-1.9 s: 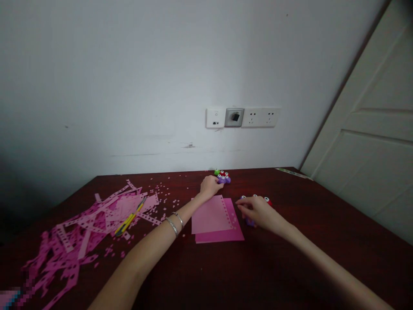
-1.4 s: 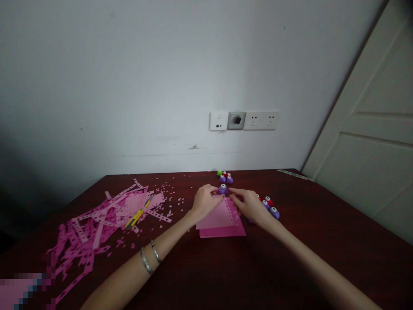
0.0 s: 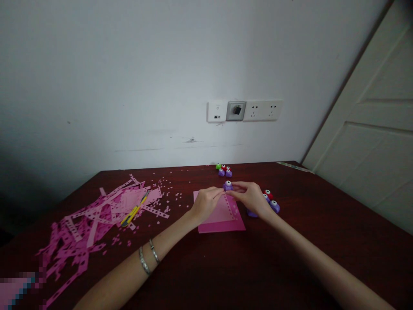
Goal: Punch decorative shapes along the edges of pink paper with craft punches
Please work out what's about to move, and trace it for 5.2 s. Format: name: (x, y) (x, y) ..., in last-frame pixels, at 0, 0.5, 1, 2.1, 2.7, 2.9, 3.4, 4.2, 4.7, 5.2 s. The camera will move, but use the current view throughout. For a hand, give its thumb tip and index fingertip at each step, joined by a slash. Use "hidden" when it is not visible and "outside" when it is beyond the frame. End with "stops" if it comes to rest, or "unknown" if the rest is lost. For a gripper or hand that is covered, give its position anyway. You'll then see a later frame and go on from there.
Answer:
light pink paper sheet: (218, 211) (218, 211) (214, 207) (211, 193) (215, 209) (215, 208) (218, 208) stops
purple craft punch: (228, 186) (232, 187) (240, 186) (242, 189) (241, 192) (240, 194) (238, 194) (237, 196) stops
left hand: (224, 194)/(228, 193) (219, 190)/(223, 191) (221, 191)/(223, 188) (207, 171)/(206, 172) (198, 194)/(197, 195) (198, 193)/(198, 194) (201, 195)/(200, 195) stops
right hand: (228, 192)/(226, 186) (234, 193)/(231, 186) (242, 192)/(238, 186) (244, 194)/(240, 190) (243, 197)/(240, 193) (244, 198)/(240, 192) (241, 197)/(238, 192) (240, 198)/(236, 194) stops

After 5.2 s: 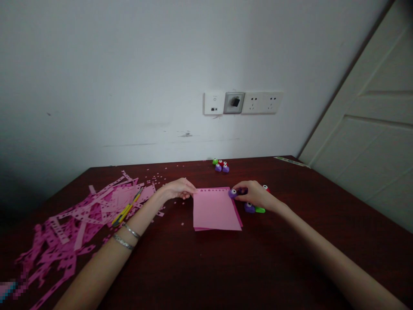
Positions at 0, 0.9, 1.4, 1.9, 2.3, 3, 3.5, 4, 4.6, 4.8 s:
left hand: (199, 194)/(198, 195) (201, 196)/(198, 197) (202, 200)/(197, 200) (211, 188)/(203, 193) (232, 191)/(224, 200) (229, 197)/(225, 201) (227, 195)/(223, 200) (217, 209)/(211, 205) stops
right hand: (236, 196)/(232, 192) (233, 198)/(229, 196) (231, 198)/(229, 196) (234, 190)/(238, 192) (227, 192)/(240, 201) (223, 197)/(239, 203) (227, 194)/(238, 203) (233, 199)/(232, 195) (235, 198)/(232, 195) (237, 188)/(236, 185)

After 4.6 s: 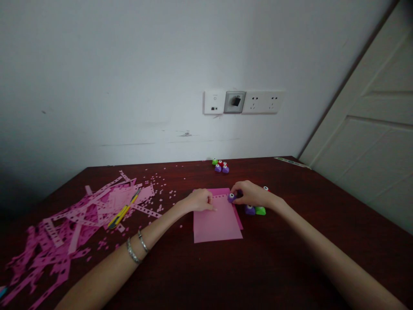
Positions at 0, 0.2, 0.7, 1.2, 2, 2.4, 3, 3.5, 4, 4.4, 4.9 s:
purple craft punch: (231, 198) (235, 187) (253, 176) (255, 177) hidden hidden hidden hidden (256, 176) stops
purple craft punch: (218, 169) (218, 169) (218, 169) (218, 169) (218, 168) (218, 168) (220, 165) (221, 182) (226, 188) (227, 188) (238, 191)
left hand: (216, 211)/(209, 207) (216, 211)/(209, 208) (216, 211)/(209, 207) (217, 211)/(209, 207) (217, 173)/(217, 169) (218, 172)/(218, 169) (220, 169)/(218, 166) (222, 189)/(219, 183) (228, 195)/(226, 189) (230, 197)/(227, 190) (206, 200)/(206, 196)
right hand: (235, 200)/(232, 196) (238, 190)/(236, 186) (253, 177)/(255, 176) (254, 176)/(256, 174) (249, 174)/(247, 176) (249, 175)/(246, 177) (248, 173)/(245, 175) (239, 181)/(235, 181) (231, 195)/(225, 188) (231, 195)/(227, 190) (244, 195)/(240, 191)

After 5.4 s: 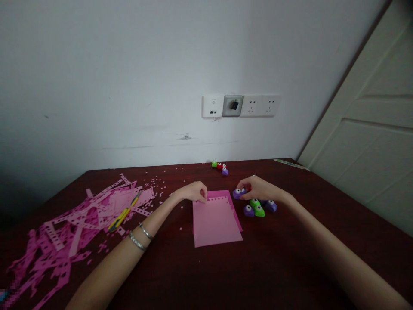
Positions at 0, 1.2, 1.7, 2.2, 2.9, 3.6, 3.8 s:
light pink paper sheet: (215, 220) (215, 211) (216, 211) (215, 211) (215, 211) (217, 215) (217, 217)
purple craft punch: (237, 194) (234, 194) (234, 195) (234, 195) (233, 197) (230, 200) (229, 200)
right hand: (241, 197)/(238, 193) (238, 198)/(235, 193) (237, 199)/(235, 195) (237, 200)/(234, 195) (236, 200)/(232, 196) (232, 204)/(228, 199) (232, 204)/(228, 200)

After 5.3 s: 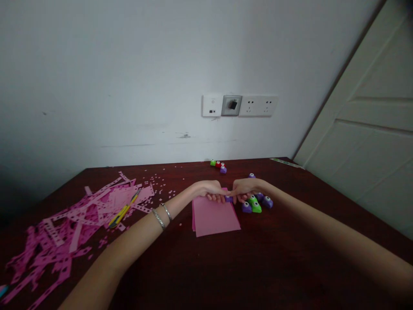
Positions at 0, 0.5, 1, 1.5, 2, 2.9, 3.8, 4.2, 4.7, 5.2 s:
purple craft punch: (228, 199) (230, 200) (228, 199) (228, 198) (230, 196) (239, 177) stops
green craft punch: (213, 163) (213, 163) (213, 163) (213, 163) (213, 163) (213, 163) (213, 163) (213, 162) (211, 159) (211, 182)
left hand: (233, 195)/(225, 204) (233, 197)/(224, 203) (227, 194)/(220, 197) (229, 226)/(219, 202) (227, 226)/(219, 202) (226, 226)/(219, 202) (212, 164)/(210, 159) (213, 166)/(212, 164) (212, 163)/(208, 162) (210, 188)/(210, 183)
right hand: (224, 197)/(237, 205) (224, 199)/(236, 204) (226, 195)/(236, 202) (231, 201)/(229, 195) (233, 199)/(231, 196) (240, 179)/(241, 177) (241, 176)/(240, 177) (241, 176)/(240, 177) (241, 176)/(240, 177) (237, 178)/(233, 180)

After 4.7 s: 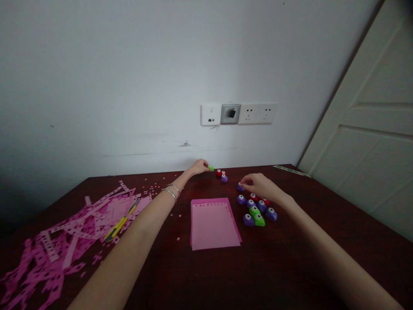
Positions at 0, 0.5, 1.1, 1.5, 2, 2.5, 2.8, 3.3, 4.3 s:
light pink paper sheet: (214, 225) (214, 225) (214, 225) (214, 225) (213, 223) (214, 222) (216, 221) (212, 214) (213, 216)
green craft punch: (211, 168) (208, 195) (211, 207) (214, 208) (240, 205) (238, 205) (237, 205) (234, 204) (232, 207)
left hand: (212, 171)/(208, 170) (209, 199)/(209, 193) (213, 211)/(214, 205) (216, 212)/(217, 205) (197, 208)/(196, 206) (197, 208)/(194, 206) (197, 208)/(198, 207) (196, 201)/(195, 202) (196, 203)/(196, 204)
right hand: (242, 186)/(241, 186) (237, 189)/(233, 190) (220, 208)/(215, 204) (221, 210)/(218, 207) (244, 206)/(243, 204) (242, 207)/(240, 206) (241, 207)/(240, 205) (239, 205)/(237, 203) (237, 208)/(233, 206)

